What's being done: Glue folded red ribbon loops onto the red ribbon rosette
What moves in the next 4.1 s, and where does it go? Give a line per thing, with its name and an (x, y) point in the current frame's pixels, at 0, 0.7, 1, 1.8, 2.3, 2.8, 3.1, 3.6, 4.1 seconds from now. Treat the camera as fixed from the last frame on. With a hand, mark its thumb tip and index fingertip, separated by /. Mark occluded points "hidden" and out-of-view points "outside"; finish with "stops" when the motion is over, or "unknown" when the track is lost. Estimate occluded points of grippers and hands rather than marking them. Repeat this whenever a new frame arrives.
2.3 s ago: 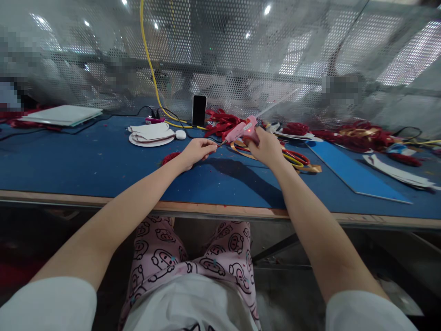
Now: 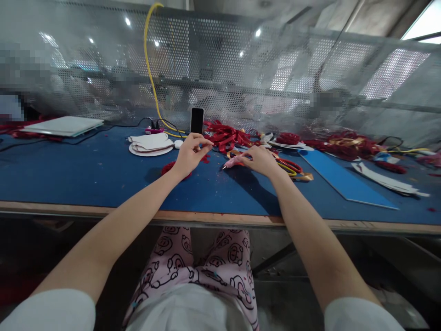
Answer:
red ribbon rosette: (170, 169) (170, 169) (170, 169) (177, 171) (193, 172) (198, 175) stops
small red ribbon loop: (212, 145) (215, 145) (215, 146) (217, 148) (209, 159) (202, 165) (202, 164) (201, 164) (203, 160)
left hand: (211, 146)/(212, 146) (216, 146)/(214, 146) (217, 148)/(213, 148) (177, 167)/(174, 163) (194, 164)/(191, 164) (199, 164)/(200, 164) (200, 164)/(201, 164) (199, 166)/(200, 166) (200, 163)/(202, 163)
right hand: (239, 157)/(242, 158) (215, 147)/(215, 144) (216, 148)/(215, 145) (217, 149)/(217, 149) (212, 160)/(210, 160) (206, 169)/(202, 170) (206, 169)/(204, 171) (203, 168)/(202, 171) (209, 163)/(203, 163)

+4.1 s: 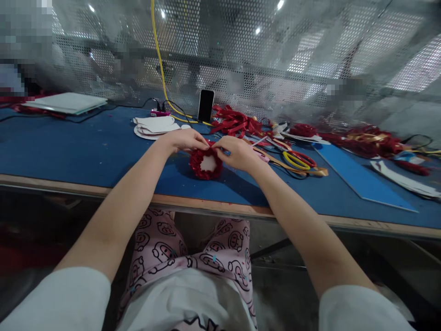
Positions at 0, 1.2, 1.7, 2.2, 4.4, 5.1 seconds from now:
pink hot glue gun: (259, 154) (248, 134) (248, 126) (257, 121) (240, 145) (240, 141)
red ribbon rosette: (207, 163) (176, 149) stops
right hand: (218, 151)/(211, 150) (247, 142)/(253, 143) (245, 138)/(255, 128) (251, 132)/(259, 127) (244, 152)/(243, 148) (242, 144)/(234, 134)

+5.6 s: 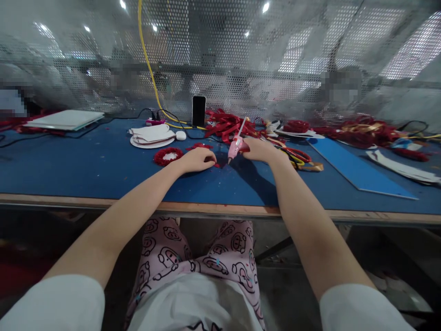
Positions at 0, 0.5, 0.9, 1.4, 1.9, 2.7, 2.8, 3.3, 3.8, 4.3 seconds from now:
pink hot glue gun: (236, 147) (237, 152) (233, 156) stops
small red ribbon loop: (218, 165) (218, 165) (217, 165) (217, 165) (218, 154) (220, 148) (221, 148) (220, 148) stops
left hand: (213, 163)/(216, 164) (215, 164)/(216, 164) (214, 163)/(215, 165) (215, 161)/(215, 165) (215, 151)/(216, 155) (215, 143)/(218, 150) (215, 142)/(219, 155) (218, 149)/(218, 152) stops
right hand: (244, 153)/(242, 149) (247, 142)/(243, 139) (254, 132)/(246, 131) (251, 134)/(244, 133) (227, 150)/(226, 150) (223, 150)/(223, 150) (223, 149)/(224, 148) (221, 149)/(223, 148) (222, 149)/(221, 138) (221, 152)/(220, 148)

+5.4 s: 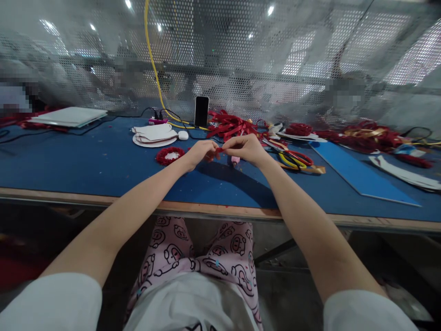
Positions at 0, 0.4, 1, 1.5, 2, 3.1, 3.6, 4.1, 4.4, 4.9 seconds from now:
left hand: (215, 152)/(219, 152) (225, 153)/(221, 147) (223, 147)/(221, 143) (220, 144)/(219, 144) (220, 144)/(219, 144) (220, 146)/(219, 145) (219, 148)/(219, 141) (218, 151)/(219, 141) stops

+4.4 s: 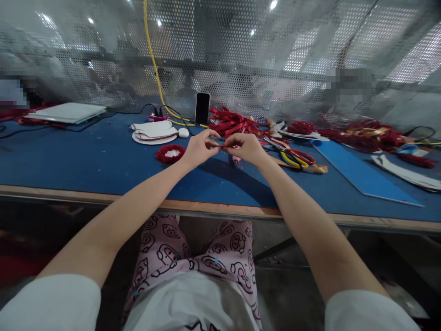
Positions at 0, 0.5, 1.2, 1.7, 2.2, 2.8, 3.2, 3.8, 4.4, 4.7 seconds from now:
left hand: (218, 150)/(219, 140) (218, 151)/(222, 140) (218, 157)/(221, 134) (218, 156)/(219, 132) (216, 158)/(219, 136) (218, 147)/(218, 150) stops
right hand: (223, 150)/(224, 148) (222, 150)/(223, 149) (222, 154)/(219, 151) (219, 154)/(218, 153) (218, 157)/(216, 156) (222, 148)/(222, 149) (223, 148)/(222, 148) (222, 151)/(218, 139) (225, 142)/(224, 143) (225, 142)/(224, 142)

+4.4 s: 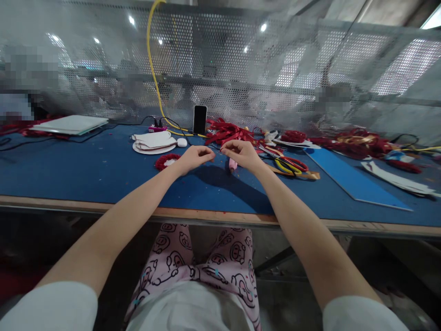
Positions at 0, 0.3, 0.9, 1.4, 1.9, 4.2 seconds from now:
small red ribbon loop: (214, 155) (215, 156) (219, 155) (217, 165) (218, 154) (212, 144)
yellow and red handled scissors: (287, 165) (287, 165) (287, 165) (287, 165) (287, 165) (272, 131)
left hand: (218, 156)/(214, 160) (218, 158)/(214, 161) (220, 159)/(217, 158) (219, 166)/(215, 166) (218, 158)/(217, 156) (214, 142)/(214, 146)
right hand: (221, 152)/(220, 152) (221, 151)/(220, 151) (219, 155)/(219, 155) (222, 151)/(222, 151) (219, 155)/(219, 155) (261, 134)/(271, 123)

